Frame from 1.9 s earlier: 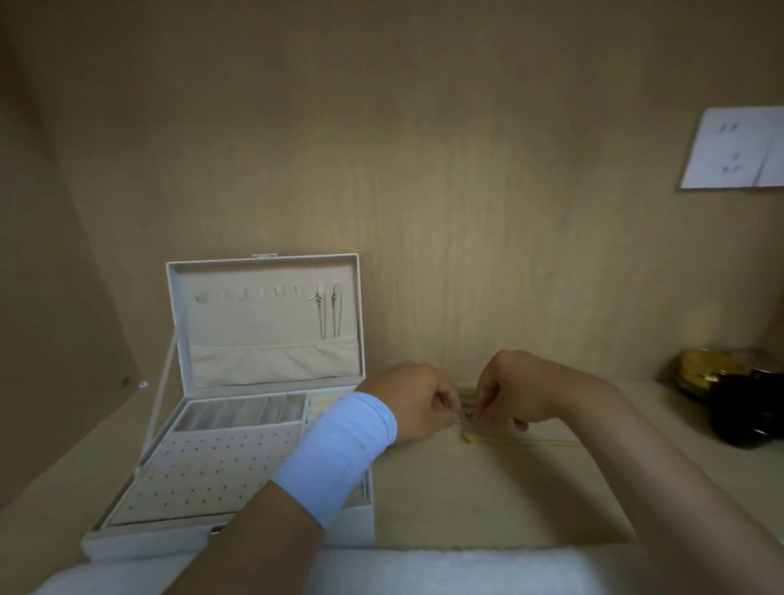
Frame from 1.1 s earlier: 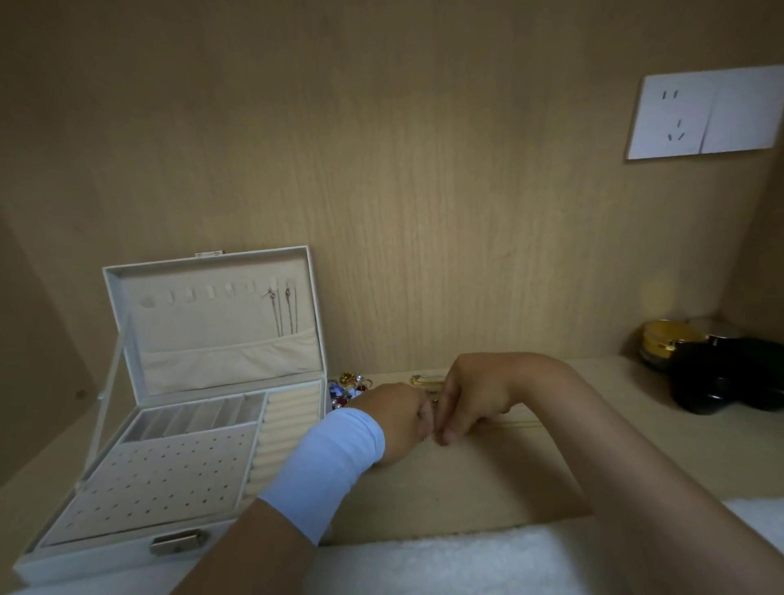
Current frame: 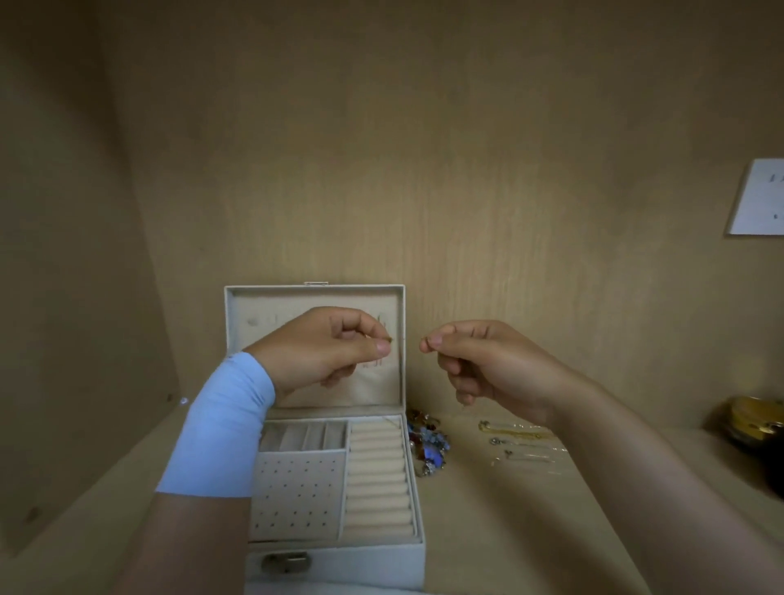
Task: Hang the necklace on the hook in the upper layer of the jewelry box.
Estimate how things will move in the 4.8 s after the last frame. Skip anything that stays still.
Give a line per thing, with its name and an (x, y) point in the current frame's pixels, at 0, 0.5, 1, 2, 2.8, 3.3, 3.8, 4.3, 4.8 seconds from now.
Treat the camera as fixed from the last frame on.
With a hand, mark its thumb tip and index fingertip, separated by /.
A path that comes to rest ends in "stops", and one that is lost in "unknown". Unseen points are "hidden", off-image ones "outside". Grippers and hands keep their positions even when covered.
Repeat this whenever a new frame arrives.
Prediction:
gold necklace with amber beads: (399, 405) (338, 324) (335, 322) (351, 334) (340, 339) (345, 343) (341, 341) (343, 334) (346, 343)
left hand: (394, 350)/(390, 349) (326, 327)/(316, 336) (324, 322)/(320, 344) (350, 356)/(357, 360) (331, 350)/(337, 348) (338, 378)/(335, 368) (331, 380)/(331, 375) (333, 378)/(331, 371) (413, 382)/(418, 364)
right hand: (428, 343)/(418, 354) (352, 313)/(352, 320) (358, 307)/(355, 314) (344, 338)/(341, 351) (337, 364)/(347, 385) (345, 324)/(339, 323) (346, 362)/(340, 356) (336, 361)/(332, 357) (444, 384)/(436, 383)

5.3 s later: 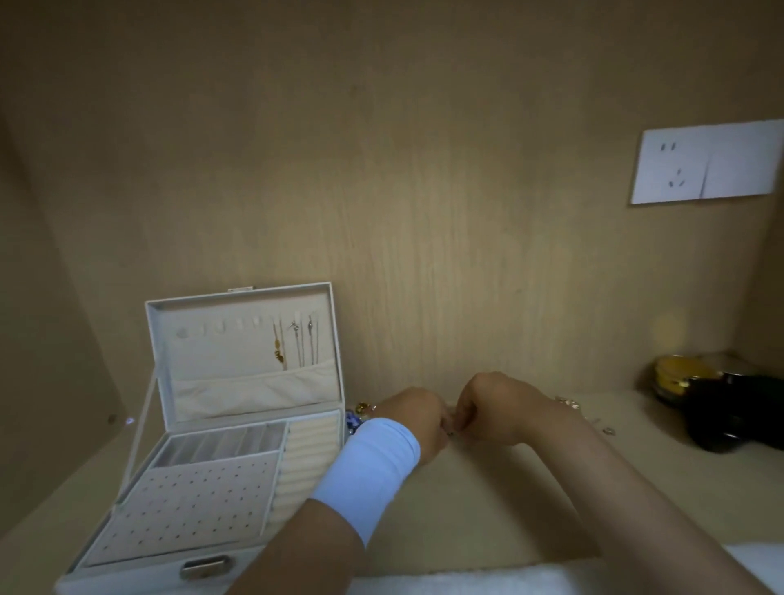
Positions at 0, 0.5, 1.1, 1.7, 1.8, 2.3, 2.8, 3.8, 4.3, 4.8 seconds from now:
thin pale rose-gold necklace: hidden hidden (455, 445) (422, 433) (407, 421) (323, 347) (246, 322) (244, 345) (247, 353) (243, 346)
left hand: (440, 430)/(449, 433) (435, 450)/(447, 443) (437, 441)/(431, 442) (396, 377)/(404, 387) (386, 375)/(385, 383) (322, 346)/(327, 351) (237, 321)/(235, 337) (253, 365)/(256, 384) (248, 366)/(258, 371) (248, 361)/(259, 367)
right hand: (459, 432)/(453, 428) (478, 462)/(465, 454) (460, 464)/(460, 458) (410, 379)/(406, 400) (401, 375)/(396, 396) (343, 329)/(337, 353) (268, 312)/(270, 328) (260, 351)/(264, 375) (250, 350)/(245, 362) (253, 355)/(247, 374)

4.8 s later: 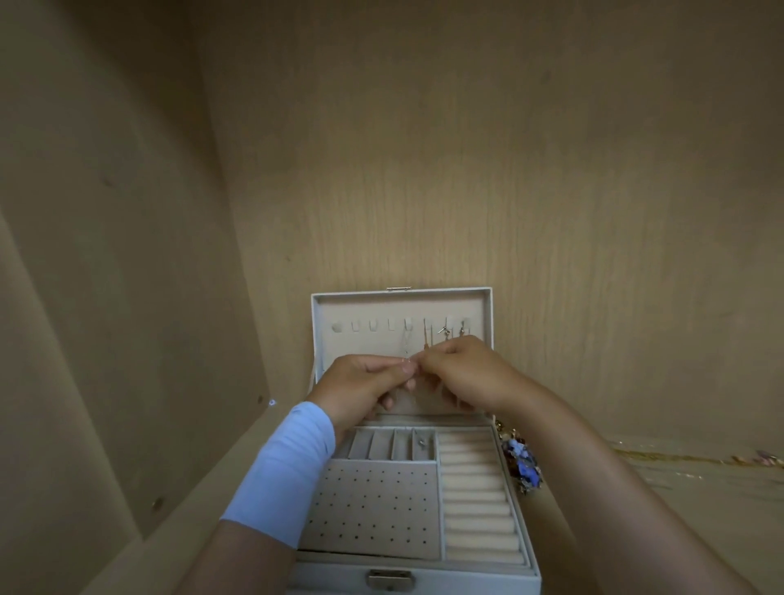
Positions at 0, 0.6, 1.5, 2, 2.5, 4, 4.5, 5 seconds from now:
silver necklace with small pendant: hidden hidden hidden (655, 486) hidden (641, 452) (508, 405) (388, 339)
left hand: (413, 364)/(422, 372) (393, 370)/(402, 368) (403, 384)/(399, 365) (515, 411)/(518, 404) (644, 502)/(618, 481) (581, 377)/(589, 395) (463, 331)/(459, 348) (372, 324)/(368, 337)
right hand: (416, 357)/(407, 376) (411, 354)/(410, 367) (413, 380)/(400, 379) (559, 408)/(550, 408) (672, 487)/(650, 481) (599, 375)/(596, 390) (496, 321)/(499, 339) (406, 311)/(405, 326)

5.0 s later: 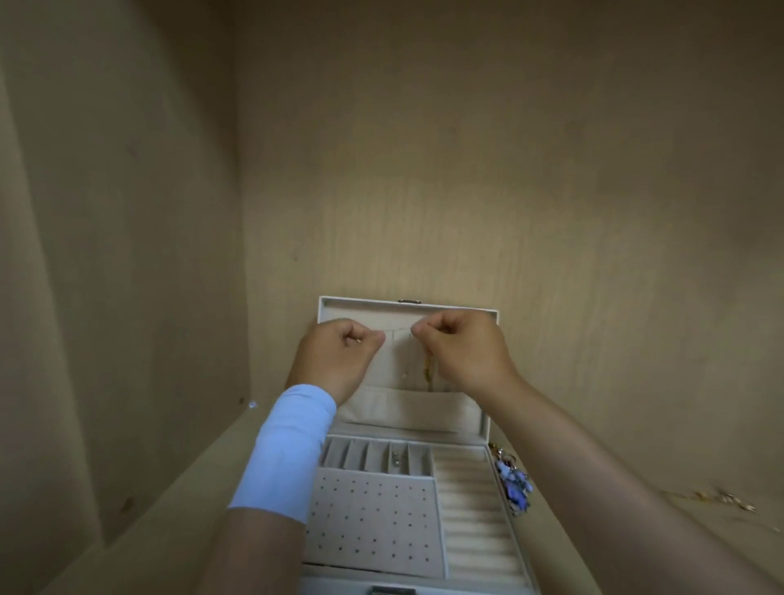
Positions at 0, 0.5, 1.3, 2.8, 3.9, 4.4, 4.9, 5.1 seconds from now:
silver necklace with small pendant: (401, 350) (387, 336) (392, 354) stops
left hand: (380, 332)/(376, 346) (367, 336)/(368, 364) (389, 393)/(390, 408) (371, 393)/(377, 395) (524, 417)/(526, 415) (596, 492)/(589, 491) (593, 497)/(584, 502) (598, 490)/(602, 504)
right hand: (417, 324)/(414, 339) (408, 320)/(405, 330) (390, 372)/(385, 386) (390, 326)/(390, 346) (577, 449)/(558, 439) (624, 500)/(599, 495) (620, 515)/(604, 501) (613, 504)/(606, 502)

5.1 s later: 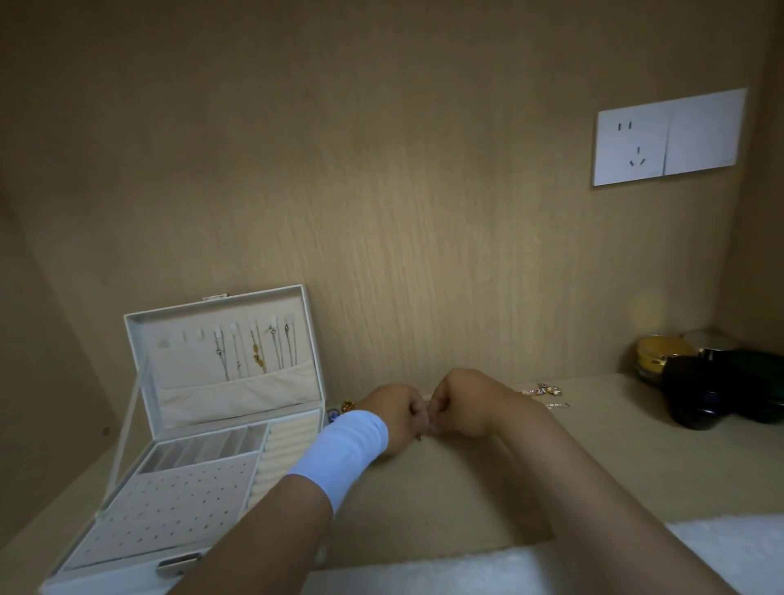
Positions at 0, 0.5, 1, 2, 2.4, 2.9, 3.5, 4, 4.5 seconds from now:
thin silver chain necklace: (431, 427) (412, 424) (338, 451) (233, 441) (213, 437) (174, 353) (177, 340) (186, 356) (190, 366)
left hand: (422, 416)/(424, 427) (373, 391)/(388, 399) (310, 389)/(318, 390) (199, 399)/(210, 404) (219, 356)/(220, 394) (139, 349)/(144, 359) (150, 349)/(149, 377) (179, 375)/(172, 395) (190, 380)/(198, 387)
right hand: (432, 425)/(429, 424) (389, 384)/(392, 402) (326, 399)/(329, 418) (215, 374)/(198, 394) (194, 382)/(201, 405) (218, 342)/(207, 358) (204, 315)/(204, 325) (196, 358)/(203, 374) (183, 360)/(179, 370)

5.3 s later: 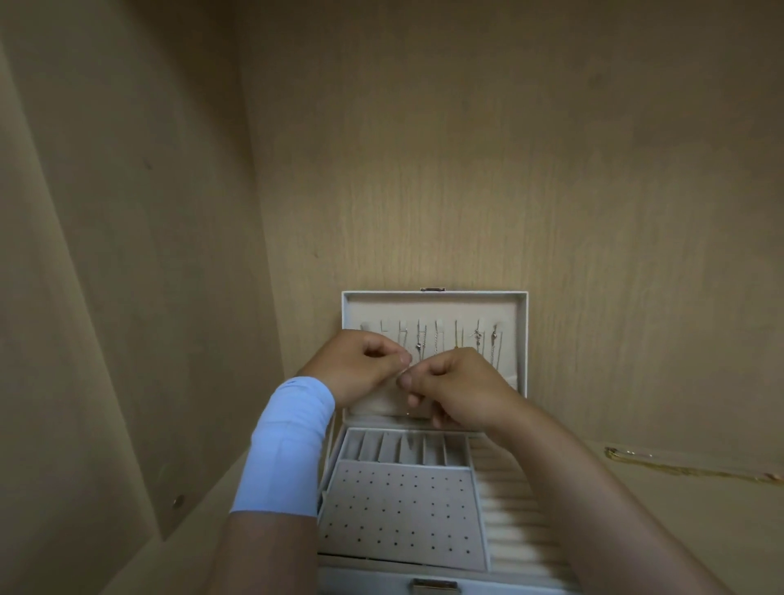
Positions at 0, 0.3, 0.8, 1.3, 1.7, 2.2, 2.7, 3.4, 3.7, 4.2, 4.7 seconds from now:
gold necklace with pink and gold charms: (686, 470) (686, 470) (686, 470) (686, 470) (686, 470) (675, 463) (666, 458) (720, 474) (691, 482) (549, 428) (389, 393)
left hand: (405, 357)/(412, 361) (394, 386)/(407, 372) (393, 391)/(393, 383) (432, 369)/(425, 359) (604, 423)/(603, 416) (637, 484)/(618, 483) (613, 475)/(601, 476) (630, 406)/(636, 422) (601, 410)/(590, 434) (475, 305)/(479, 319) (370, 308)/(377, 324)
right hand: (404, 378)/(404, 392) (402, 340)/(403, 359) (397, 349)/(392, 360) (431, 372)/(427, 372) (651, 440)/(649, 439) (682, 477)/(655, 476) (667, 495)/(642, 480) (655, 409)/(657, 425) (647, 391)/(650, 403) (564, 329)/(554, 342) (422, 361)/(420, 377)

